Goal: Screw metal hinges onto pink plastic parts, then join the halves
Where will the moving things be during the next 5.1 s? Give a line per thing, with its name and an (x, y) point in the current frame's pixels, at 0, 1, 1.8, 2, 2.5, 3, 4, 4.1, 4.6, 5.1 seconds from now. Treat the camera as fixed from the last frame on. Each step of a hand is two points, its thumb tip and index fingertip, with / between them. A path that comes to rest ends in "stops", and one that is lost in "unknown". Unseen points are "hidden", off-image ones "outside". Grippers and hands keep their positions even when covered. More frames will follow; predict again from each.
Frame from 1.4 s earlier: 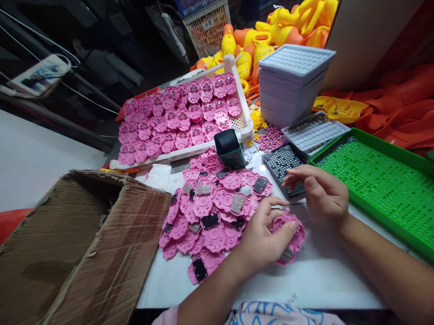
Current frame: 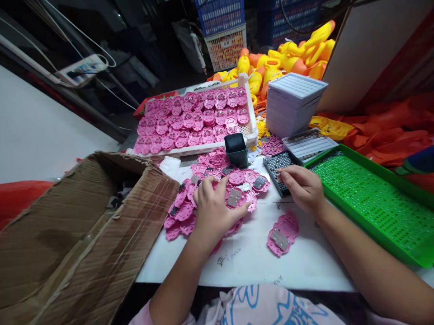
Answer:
pink plastic shell with metal plate: (237, 199) (228, 203) (233, 196) (243, 199) (244, 203) (246, 209) (266, 190) stops
left hand: (245, 203)/(229, 178) (227, 188)/(233, 189) (237, 213)/(222, 187) (248, 218)/(232, 192) (250, 224)/(237, 192) (248, 231)/(236, 197) (204, 165)/(203, 172) (207, 167)/(204, 169) (204, 166)/(200, 165) (207, 162)/(204, 162)
right hand: (284, 176)/(278, 177) (261, 148)/(263, 150) (264, 185)/(262, 188) (265, 182)/(264, 189) (260, 186)/(262, 191) (263, 195)/(262, 205) (269, 183)/(269, 174) stops

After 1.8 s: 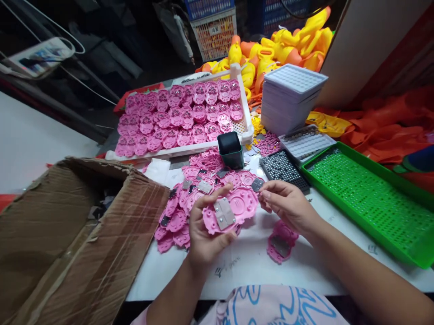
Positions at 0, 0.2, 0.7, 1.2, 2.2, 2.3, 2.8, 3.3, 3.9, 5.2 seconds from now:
pink plastic shell with metal plate: (230, 210) (241, 210) (242, 216) (245, 223) (266, 198) (264, 198) (264, 200) (263, 200) (263, 203) (253, 225)
left hand: (235, 231)/(217, 198) (247, 233)/(228, 204) (250, 240)/(235, 205) (249, 250)/(233, 212) (196, 168)/(195, 175) (200, 169)/(196, 171) (197, 169)/(192, 167) (199, 163)/(196, 164) (231, 192)/(221, 178) (243, 214)/(246, 191)
right hand: (263, 193)/(262, 195) (265, 189)/(263, 196) (259, 193)/(261, 198) (262, 204)/(262, 213) (270, 190)/(269, 179) (269, 189)/(267, 180) (269, 191)/(267, 183) (269, 190)/(267, 181) (267, 191)/(269, 178) (253, 207)/(249, 197)

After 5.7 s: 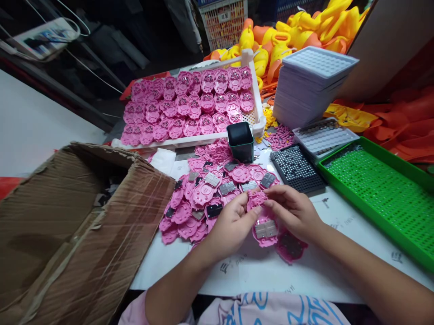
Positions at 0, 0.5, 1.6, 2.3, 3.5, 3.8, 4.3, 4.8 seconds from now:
pink plastic shell with metal plate: (264, 222) (266, 225) (266, 215) (255, 232) (257, 226) (255, 228) (252, 223) (273, 235)
left hand: (268, 207)/(268, 191) (269, 210)/(274, 199) (265, 222)/(278, 201) (260, 240)/(272, 222) (259, 233)/(269, 218) (259, 236)/(270, 222) (255, 235)/(264, 219) (273, 253)/(286, 230)
right hand: (266, 204)/(263, 195) (269, 205)/(266, 198) (273, 221)/(269, 216) (278, 238)/(264, 229) (273, 238)/(262, 235) (274, 244)/(264, 235) (270, 235)/(265, 221) (277, 240)/(268, 233)

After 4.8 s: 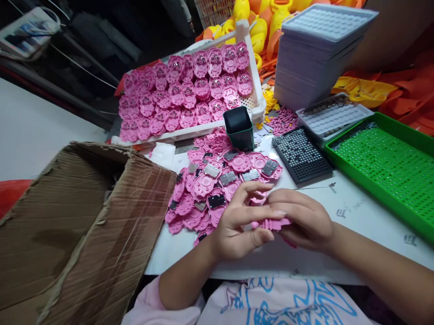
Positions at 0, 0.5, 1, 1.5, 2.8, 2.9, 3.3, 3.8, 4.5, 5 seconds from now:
pink plastic shell with metal plate: (273, 224) (266, 213) (268, 205) (268, 196) (283, 229) (293, 238) (293, 244) stops
pink plastic shell with dark metal plate: hidden hidden hidden hidden (256, 187) (256, 187) (250, 181) (236, 191) (224, 174) (218, 207)
left hand: (273, 242)/(286, 219) (262, 219)/(259, 218) (258, 211)/(258, 200) (260, 206)/(261, 200) (259, 207)/(259, 191) (257, 204)/(258, 192) (251, 197)/(257, 190) (239, 197)/(243, 189) (209, 175)/(208, 169) (206, 180)/(232, 183)
right hand: (277, 228)/(267, 222) (266, 218)/(263, 218) (261, 205)/(259, 203) (271, 205)/(265, 192) (285, 201)/(289, 209) (291, 208)/(295, 215) (281, 197)/(278, 199) (274, 130)/(277, 132) (271, 127)/(274, 129) (258, 180)/(254, 185)

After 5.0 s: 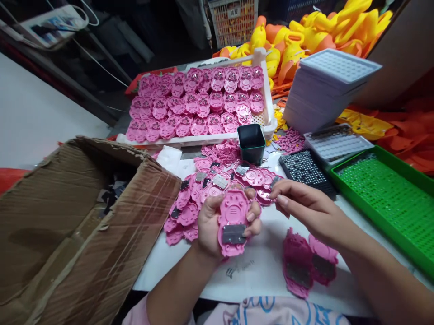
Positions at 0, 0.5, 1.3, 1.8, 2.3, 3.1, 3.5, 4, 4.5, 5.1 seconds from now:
pink plastic shell with dark metal plate: (233, 222) (259, 230) (255, 251) (259, 249) (238, 267) (242, 232) (270, 232) (280, 232) (273, 235) (274, 252)
left hand: (225, 193)/(249, 198) (262, 201)/(269, 205) (280, 226)/(276, 234) (269, 216)/(276, 219) (253, 230)/(269, 228) (244, 196)/(254, 199) (265, 205)/(271, 201) (272, 210)/(272, 202) (268, 214)/(270, 216) (273, 218)/(273, 221)
right hand: (276, 199)/(270, 203) (276, 203)/(267, 205) (285, 222)/(273, 224) (285, 209)/(272, 203) (227, 148)/(228, 149) (252, 157)/(245, 144) (289, 209)/(281, 200) (284, 214)/(278, 204) (279, 225)/(273, 216) (286, 234)/(277, 222)

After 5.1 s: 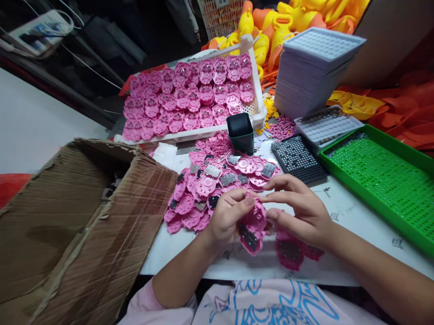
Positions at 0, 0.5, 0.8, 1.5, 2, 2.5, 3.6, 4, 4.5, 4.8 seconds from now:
pink plastic shell with dark metal plate: (252, 225) (249, 222) (255, 215) (287, 193) (315, 220) (308, 222) stops
pink plastic shell with dark metal plate: hidden hidden hidden hidden hidden hidden (268, 184) (270, 191) (253, 201) (265, 222)
left hand: (255, 197)/(258, 202) (243, 196)/(254, 203) (249, 194)/(247, 182) (253, 205)/(239, 168) (264, 202)/(259, 192) (259, 198)/(257, 179) (250, 204)/(263, 207) (250, 202)/(243, 176) (242, 189)/(271, 189) (260, 195)/(285, 237)
right hand: (269, 212)/(259, 200) (276, 200)/(266, 198) (289, 186)/(277, 185) (287, 193)/(282, 187) (322, 210)/(317, 210) (278, 132)/(279, 136) (297, 162)/(297, 159) (286, 182)/(282, 181) (284, 189)/(278, 188) (282, 196)/(277, 195)

